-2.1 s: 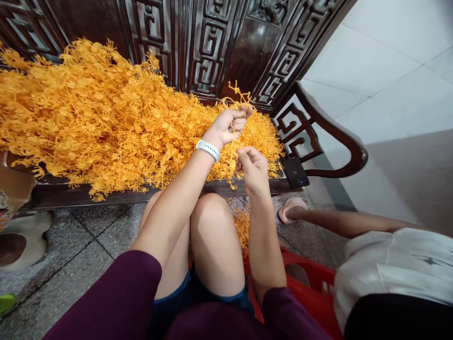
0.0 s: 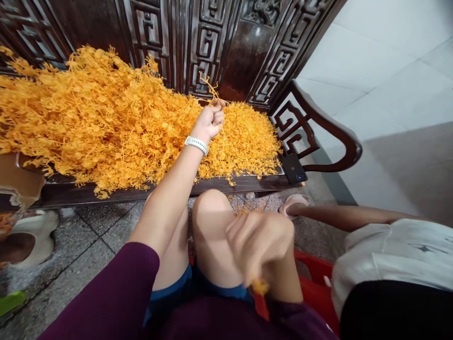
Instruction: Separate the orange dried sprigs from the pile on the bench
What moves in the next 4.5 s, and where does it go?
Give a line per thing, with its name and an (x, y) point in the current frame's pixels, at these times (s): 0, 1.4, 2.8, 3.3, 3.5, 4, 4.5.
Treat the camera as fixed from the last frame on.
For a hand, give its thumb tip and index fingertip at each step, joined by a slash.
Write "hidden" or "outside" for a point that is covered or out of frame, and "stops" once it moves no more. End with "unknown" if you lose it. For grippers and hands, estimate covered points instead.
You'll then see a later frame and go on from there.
orange branched sprig: (212, 92) (223, 96) hidden hidden hidden hidden hidden
left hand: (220, 107)/(219, 98) (243, 126)/(246, 119) (184, 123)/(177, 112) unknown
right hand: (246, 256)/(242, 251) (254, 168)/(254, 164) (261, 216)/(257, 209) (221, 192)/(213, 184) (196, 161)/(194, 142) (197, 138)/(196, 135) (212, 125)/(216, 129)

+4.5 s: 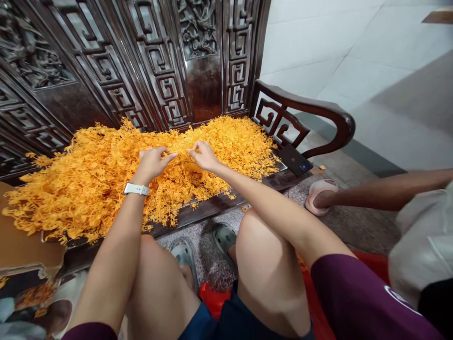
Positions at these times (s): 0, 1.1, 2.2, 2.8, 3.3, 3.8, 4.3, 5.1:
orange branched sprig: hidden hidden (157, 150) (176, 153) (125, 137) (77, 143) (69, 152) (194, 129)
left hand: (176, 155)/(171, 159) (154, 152)/(156, 138) (157, 145)/(153, 153) (171, 149)/(164, 158) (100, 121)/(117, 133) (78, 118)/(90, 138) (62, 134)/(86, 142) (201, 130)/(202, 144)
right hand: (189, 151)/(194, 153) (188, 147)/(191, 132) (169, 150)/(173, 152) (179, 158)/(176, 154) (191, 162)/(187, 160) (188, 162)/(182, 160) (203, 146)/(206, 143) (204, 139)/(208, 136)

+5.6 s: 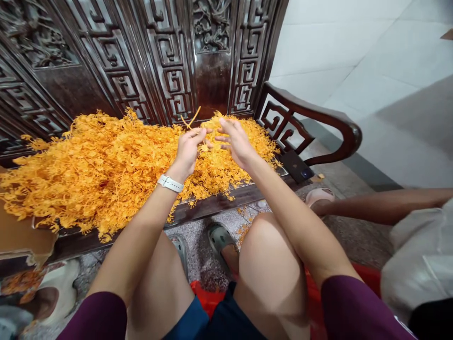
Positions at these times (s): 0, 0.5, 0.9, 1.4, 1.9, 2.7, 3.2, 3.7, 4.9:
orange branched sprig: (195, 126) (200, 129) (205, 140) (167, 123) (175, 130) (169, 123) (179, 122) (167, 123) (183, 123)
left hand: (207, 127)/(210, 133) (214, 134)/(211, 146) (214, 141)/(210, 155) (182, 127)/(175, 143) (184, 123)/(179, 144) (178, 115)/(181, 134) (191, 118)/(188, 137) (171, 116)/(173, 133) (196, 124)/(193, 138)
right hand: (223, 116)/(224, 121) (212, 121)/(218, 137) (234, 120)/(238, 132) (233, 123)/(224, 137) (184, 170)/(180, 176) (192, 157)/(190, 149) (208, 133)/(213, 132) (186, 165)/(192, 167) (190, 162)/(190, 169)

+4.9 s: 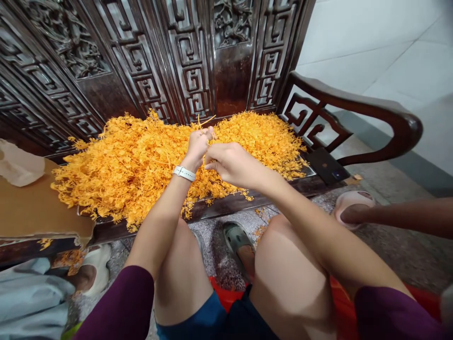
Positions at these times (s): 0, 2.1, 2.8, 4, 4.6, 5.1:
orange branched sprig: (202, 124) hidden (185, 123) (217, 126) (190, 128) (198, 127)
right hand: (210, 163)/(211, 170) (196, 244)/(200, 247) (206, 141)/(216, 148) (237, 127)/(238, 140) (214, 142)/(220, 150) (205, 167)/(221, 174)

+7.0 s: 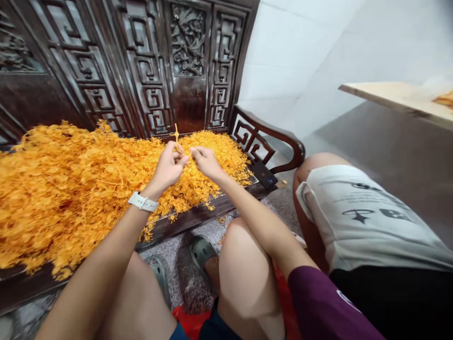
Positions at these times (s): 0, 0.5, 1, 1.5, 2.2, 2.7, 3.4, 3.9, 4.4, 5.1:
orange branched sprig: (177, 140) (174, 141) (171, 137) (146, 139) (153, 138) (160, 141) (167, 144) (152, 146) (149, 140) (154, 148)
left hand: (189, 159)/(182, 151) (181, 154)/(177, 152) (180, 149)/(173, 149) (165, 146)/(156, 144) (178, 139)/(166, 141) unknown
right hand: (188, 145)/(195, 158) (188, 142)/(194, 155) (184, 133)/(191, 147) (200, 216)/(197, 219) (173, 152)/(181, 150) (157, 175)/(157, 179) (178, 150)/(184, 152) (171, 188)/(182, 186) (183, 145)/(185, 150) (159, 189)/(152, 197)

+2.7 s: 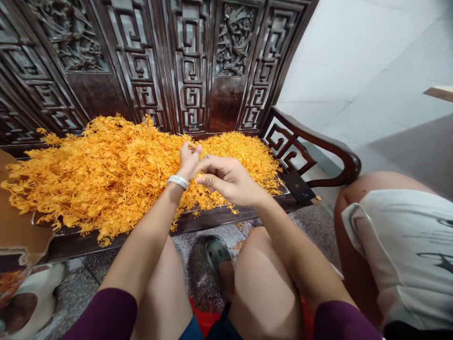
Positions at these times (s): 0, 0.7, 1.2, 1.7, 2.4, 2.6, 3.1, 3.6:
orange branched sprig: (197, 141) (203, 144) (187, 145) (185, 138) (188, 147) (175, 147) (188, 149) (193, 136)
right hand: (199, 176)/(197, 180) (213, 151)/(218, 154) (208, 190)/(216, 189) (218, 147)/(218, 152) (194, 189)/(187, 195) (184, 244)/(186, 246) (190, 158)/(197, 167) (190, 227)/(193, 224)

